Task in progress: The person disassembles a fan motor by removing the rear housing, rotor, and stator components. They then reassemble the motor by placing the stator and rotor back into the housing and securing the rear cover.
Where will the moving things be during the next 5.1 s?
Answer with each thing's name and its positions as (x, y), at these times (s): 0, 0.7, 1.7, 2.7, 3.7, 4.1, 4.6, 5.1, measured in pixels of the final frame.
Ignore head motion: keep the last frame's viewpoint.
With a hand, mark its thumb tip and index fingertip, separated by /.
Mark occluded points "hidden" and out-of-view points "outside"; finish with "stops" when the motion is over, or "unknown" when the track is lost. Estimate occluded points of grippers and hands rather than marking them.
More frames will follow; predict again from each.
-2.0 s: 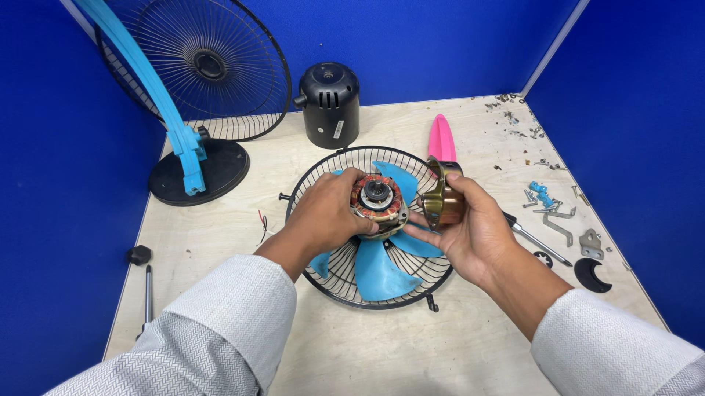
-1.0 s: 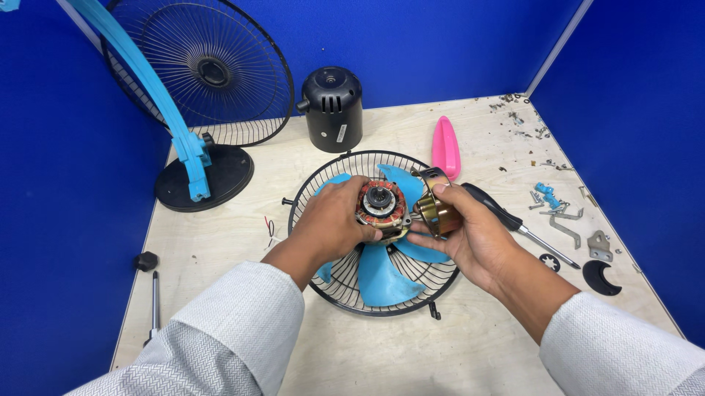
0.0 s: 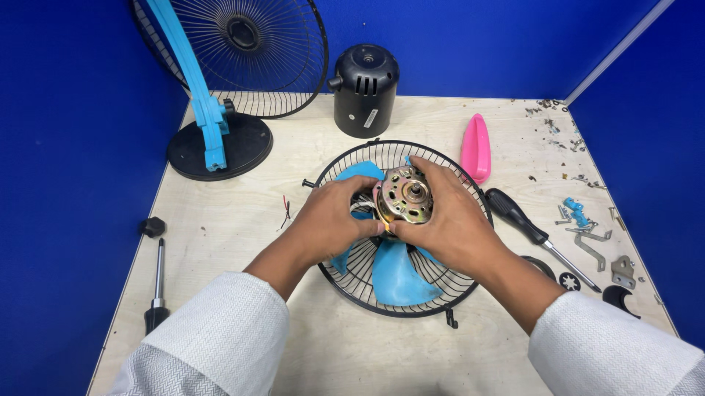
fan motor with blue blades: (393, 220) (398, 220) (400, 224) stops
left hand: (380, 231)/(373, 184) (367, 199)/(374, 192) (377, 192)/(374, 194) (367, 196)/(376, 198) (376, 190)/(381, 197) (377, 191)/(378, 197) (403, 176)/(380, 199) (391, 199)/(367, 197)
right hand: (397, 231)/(418, 159) (406, 234)/(415, 150) (393, 229)/(438, 170) (404, 239)/(430, 172) (401, 233)/(449, 173) (448, 197)/(442, 197) (436, 202)/(425, 215) (435, 198)/(428, 209)

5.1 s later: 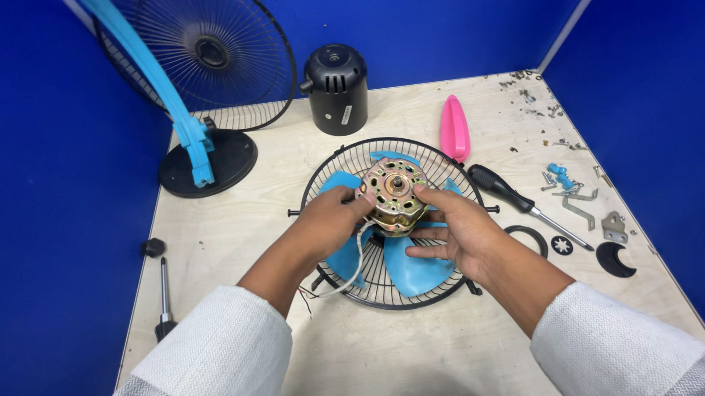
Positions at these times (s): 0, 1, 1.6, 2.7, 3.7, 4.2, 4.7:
left hand: (376, 193)/(356, 195) (360, 224)/(355, 223) (360, 182)/(367, 190) (363, 194)/(364, 200) (356, 188)/(361, 197) (356, 184)/(362, 194) (362, 170)/(364, 194)
right hand: (417, 186)/(416, 198) (380, 214)/(403, 156) (382, 227)/(403, 156) (433, 178)/(427, 190) (420, 182)/(416, 194) (422, 178)/(418, 189) (421, 175)/(421, 191)

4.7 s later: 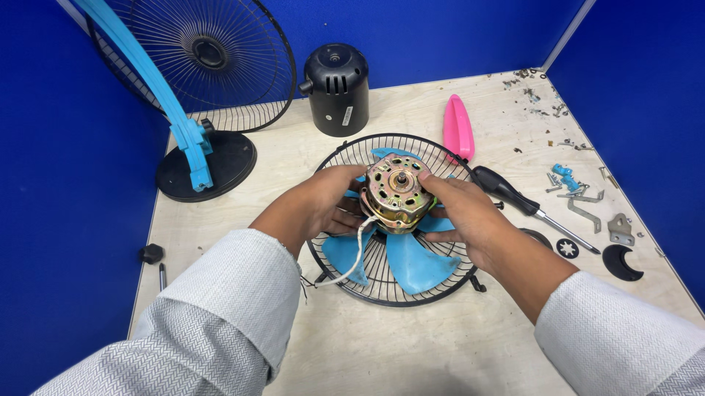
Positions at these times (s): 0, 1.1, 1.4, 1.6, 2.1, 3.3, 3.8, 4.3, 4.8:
left hand: (363, 169)/(365, 193) (380, 155)/(376, 186) (378, 143)/(392, 173) (371, 147)/(388, 171) (376, 147)/(395, 175) (378, 137)/(398, 175) (384, 134)/(401, 175) (385, 142)/(394, 177) (374, 143)/(389, 172)
right hand: (423, 173)/(423, 189) (422, 167)/(423, 184) (411, 157)/(415, 163) (408, 155)/(416, 156) (412, 168)/(413, 168) (422, 163)/(420, 163) (419, 164)/(427, 160) (422, 171)/(412, 181) (411, 162)/(410, 176)

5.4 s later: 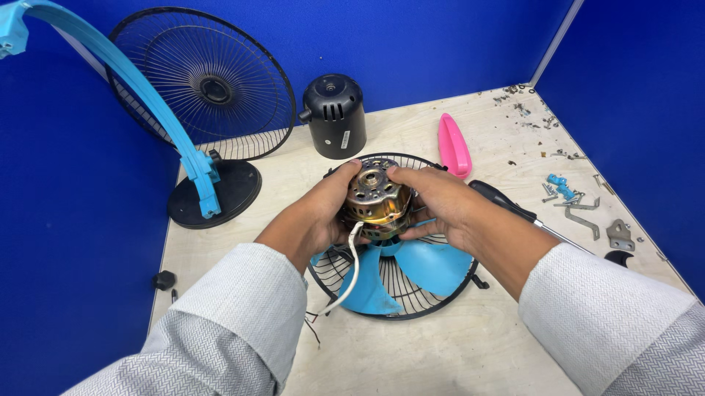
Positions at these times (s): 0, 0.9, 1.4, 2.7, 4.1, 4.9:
brass motor rear cover: (376, 188) (386, 199) (384, 204) (378, 204) (533, 320) (533, 320)
small black shaft cap: hidden hidden hidden hidden (375, 183) (359, 182)
left hand: (354, 161)/(376, 190) (369, 167)/(383, 194) (370, 171)/(386, 194) (362, 166)/(372, 195) (386, 197)/(372, 179) (368, 195)/(357, 182)
right hand: (391, 169)/(393, 186) (404, 184)/(399, 199) (405, 190)/(400, 200) (375, 242)/(393, 166) (562, 263)/(568, 248) (559, 264)/(565, 254)

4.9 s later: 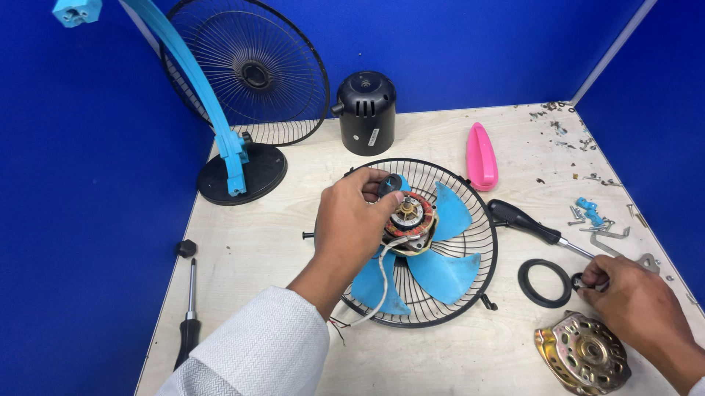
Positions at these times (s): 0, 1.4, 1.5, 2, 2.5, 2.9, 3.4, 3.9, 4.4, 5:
brass motor rear cover: (583, 354) (583, 354) (583, 354) (583, 354) (583, 354) (583, 354) (583, 354) (585, 344) (555, 354) (555, 354)
small black shaft cap: (390, 185) (396, 184) (389, 184) (392, 182) (410, 202) stops
small star-patterned washer: (579, 282) (486, 235) (460, 213) (403, 204) (411, 214) hidden hidden hidden hidden hidden
black rubber ring: (544, 283) (544, 283) (544, 283) (544, 283) (544, 283) (544, 283) (544, 283) (544, 283) (545, 273) (412, 205)
left hand: (398, 199)/(388, 185) (387, 190)/(391, 188) (384, 191)/(386, 189) (393, 200)/(384, 193) (414, 215)/(409, 196) (406, 210)/(403, 195) (405, 201)/(402, 188) (435, 242)/(394, 180) (420, 225)/(387, 177) (389, 188)/(389, 184)
right hand: (585, 294)/(592, 285) (485, 234)/(482, 224) (469, 215)/(461, 202) (417, 198)/(409, 190) (429, 201)/(421, 190) (421, 208)/(417, 193) (526, 226)/(518, 212) (553, 353)/(608, 315) (543, 290)/(547, 279) (418, 224)/(423, 213)

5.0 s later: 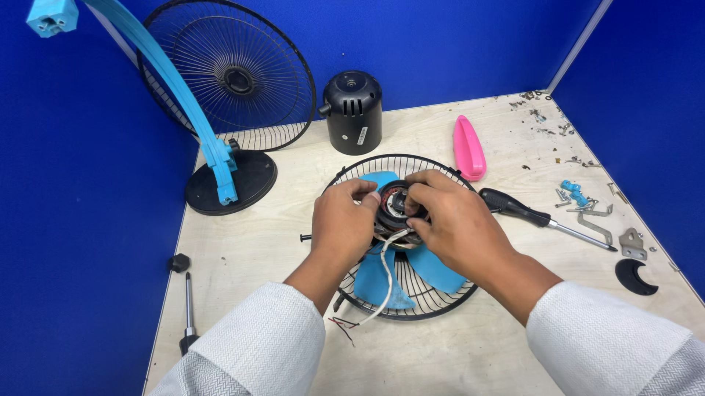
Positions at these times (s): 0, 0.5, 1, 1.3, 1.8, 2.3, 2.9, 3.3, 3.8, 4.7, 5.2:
brass motor rear cover: (551, 336) (551, 336) (557, 323) (556, 267) (387, 203) (394, 208) (401, 213) (397, 207) (384, 215) (365, 211) (364, 207)
fan motor with blue blades: (399, 217) (397, 221) (398, 222) (397, 223) (375, 231) (384, 233) (396, 235) (395, 230) (390, 231) (380, 227) (378, 229)
black wire fan grille: (399, 238) (399, 238) (399, 238) (399, 238) (399, 238) (399, 238) (399, 238) (399, 238) (399, 238) (388, 250) (383, 249)
left hand: (376, 190)/(375, 186) (373, 199)/(377, 193) (368, 199)/(372, 190) (362, 197)/(367, 187) (360, 193)/(367, 203) (366, 197)/(359, 197) (397, 190)/(381, 214) (389, 182)/(383, 203) (378, 191)/(382, 208) (348, 187)/(360, 215) (351, 180)/(363, 222)
right hand: (408, 223)/(412, 211) (430, 225)/(439, 199) (542, 347)/(571, 291) (527, 286)/(577, 230) (375, 233)/(390, 158) (383, 240)/(400, 173) (418, 201)/(415, 223) (413, 200)/(412, 221) (396, 209)/(411, 209) (419, 233)/(408, 203) (422, 231)/(415, 208)

